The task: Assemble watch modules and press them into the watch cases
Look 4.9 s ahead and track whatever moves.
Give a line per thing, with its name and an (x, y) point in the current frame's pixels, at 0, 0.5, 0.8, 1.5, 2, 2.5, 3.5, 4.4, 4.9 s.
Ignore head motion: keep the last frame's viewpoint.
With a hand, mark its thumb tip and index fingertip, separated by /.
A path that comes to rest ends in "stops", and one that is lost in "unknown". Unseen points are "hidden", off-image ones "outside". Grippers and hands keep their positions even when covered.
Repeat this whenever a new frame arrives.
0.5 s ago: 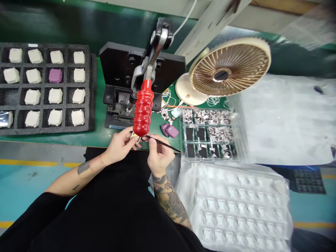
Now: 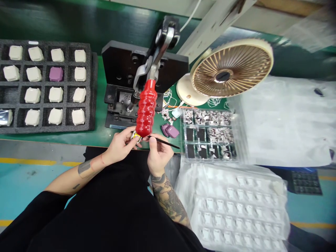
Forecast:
black tweezers: (164, 142) (156, 141) (163, 148) (169, 145) (245, 176) (163, 130) (152, 129) stops
watch case with yellow module: (136, 136) (135, 136) (136, 135) (133, 132) (135, 132) (137, 134) (139, 137) (140, 139) (143, 141)
left hand: (140, 139)/(141, 129) (139, 139)/(141, 129) (139, 139)/(140, 127) (138, 134)/(138, 125) (138, 132)/(137, 124) (139, 136)/(138, 125) (139, 140)/(138, 134) (141, 142)/(142, 138) (145, 143)/(145, 143)
right hand: (150, 138)/(150, 135) (148, 141)/(145, 140) (150, 143)/(149, 140) (158, 142)/(158, 138) (246, 168)/(230, 169) (162, 140)/(161, 133) (213, 119)/(207, 120) (212, 117)/(208, 116) (155, 139)/(151, 139)

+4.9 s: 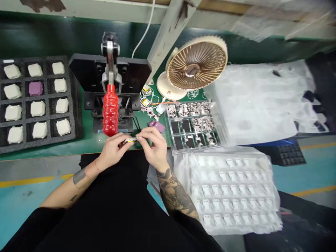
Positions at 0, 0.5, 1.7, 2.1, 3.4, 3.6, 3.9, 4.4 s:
red-handled press lever: (111, 112) (111, 112) (111, 112) (111, 112) hidden outside stops
watch case with yellow module: (131, 141) (130, 140) (131, 138) (131, 140) (111, 140) (107, 144) (106, 143) (108, 128)
cream assembled watch case: hidden hidden hidden hidden hidden (109, 118) (108, 117) (121, 124)
cream watch back cover: hidden hidden (226, 206) (153, 146) (110, 138) (107, 142) (106, 143) (107, 127)
left hand: (133, 142)/(134, 142) (133, 142)/(131, 144) (134, 143)/(131, 129) (133, 146)/(131, 131) (113, 145)/(112, 132) (111, 148)/(108, 139) (107, 148)/(107, 136) (107, 133)/(110, 122)
right hand: (140, 136)/(137, 137) (131, 144)/(128, 138) (226, 196)/(221, 187) (156, 152)/(157, 144) unknown

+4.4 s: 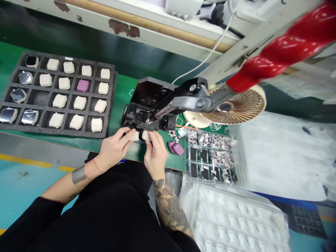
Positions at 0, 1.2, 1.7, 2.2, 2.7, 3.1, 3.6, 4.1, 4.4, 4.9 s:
black tweezers: (158, 144) (158, 144) (164, 149) (171, 155) (170, 164) (169, 159) (170, 160) (172, 160) (174, 156) (324, 201)
red-handled press lever: (281, 52) (177, 126) (167, 131) stops
watch case with yellow module: (30, 117) hidden hidden (76, 133) (144, 146) (144, 146) (144, 145) (142, 144) (143, 142) (145, 147)
cream assembled watch case: (146, 136) (42, 98) stops
left hand: (132, 140)/(137, 131) (39, 98)/(41, 89) unknown
right hand: (149, 141)/(146, 129) (148, 129)/(177, 131) (157, 144)/(159, 135) (171, 154)/(169, 145) (158, 155)/(158, 151) (155, 150)/(154, 147) (155, 152)/(154, 150) (160, 154)/(159, 151) (165, 153)/(161, 152) (322, 192)/(303, 179)

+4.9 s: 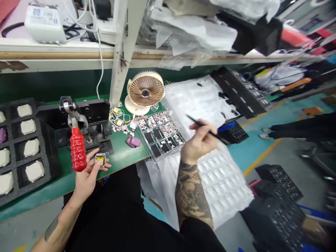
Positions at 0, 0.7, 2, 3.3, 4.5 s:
black tweezers: (207, 130) (118, 150) stops
watch case with yellow module: (100, 160) (102, 159) (103, 160) (106, 163) (108, 168)
left hand: (101, 160)/(99, 148) (102, 161)/(101, 151) (104, 162)/(101, 156) (110, 163)/(110, 163) (112, 170)/(108, 163)
right hand: (203, 126)/(195, 122) (154, 123)/(149, 120) (150, 122)/(148, 123) (110, 157)/(107, 158) (197, 179)/(198, 171)

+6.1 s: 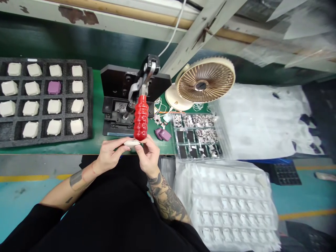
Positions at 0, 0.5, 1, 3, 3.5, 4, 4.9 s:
black tweezers: (144, 134) (144, 134) (144, 134) (144, 134) (144, 134) (158, 145) (156, 147)
red-handled press lever: (141, 119) (147, 125) (139, 114) stops
watch case with yellow module: hidden hidden hidden outside hidden hidden (9, 132)
watch case with yellow module: (132, 144) (118, 144) (116, 147) hidden hidden hidden hidden
watch case with yellow module: hidden outside outside hidden hidden (115, 142) (138, 142)
cream watch back cover: hidden hidden hidden outside hidden hidden (9, 131)
cream watch back cover: (132, 143) (118, 142) (116, 146) hidden hidden hidden hidden
left hand: (129, 146)/(132, 139) (121, 150)/(118, 135) (116, 152)/(118, 141) outside/(1, 125) unknown
right hand: (134, 144)/(133, 142) (135, 133)/(116, 104) (126, 130)/(120, 122) (143, 138)/(168, 123) (147, 142)/(141, 137) (155, 147)/(154, 141) (146, 145)/(147, 142)

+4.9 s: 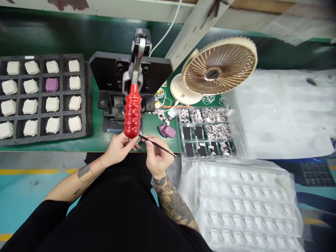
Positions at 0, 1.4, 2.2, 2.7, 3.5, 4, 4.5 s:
black tweezers: (158, 145) (200, 153) (148, 130) stops
watch case with yellow module: (136, 139) (139, 138) (140, 139) (141, 143) (139, 144) (137, 143) (143, 144)
left hand: (138, 140)/(140, 132) (137, 138)/(137, 128) (137, 140)/(138, 130) (141, 145)/(142, 143) (142, 146)/(139, 147) (138, 144)/(136, 144) (139, 143)/(134, 133)
right hand: (147, 142)/(148, 139) (199, 140)/(198, 134) (205, 117)/(202, 117) (188, 126)/(185, 126) (144, 139)/(140, 140) (134, 153)/(134, 140) (244, 193)/(249, 187)

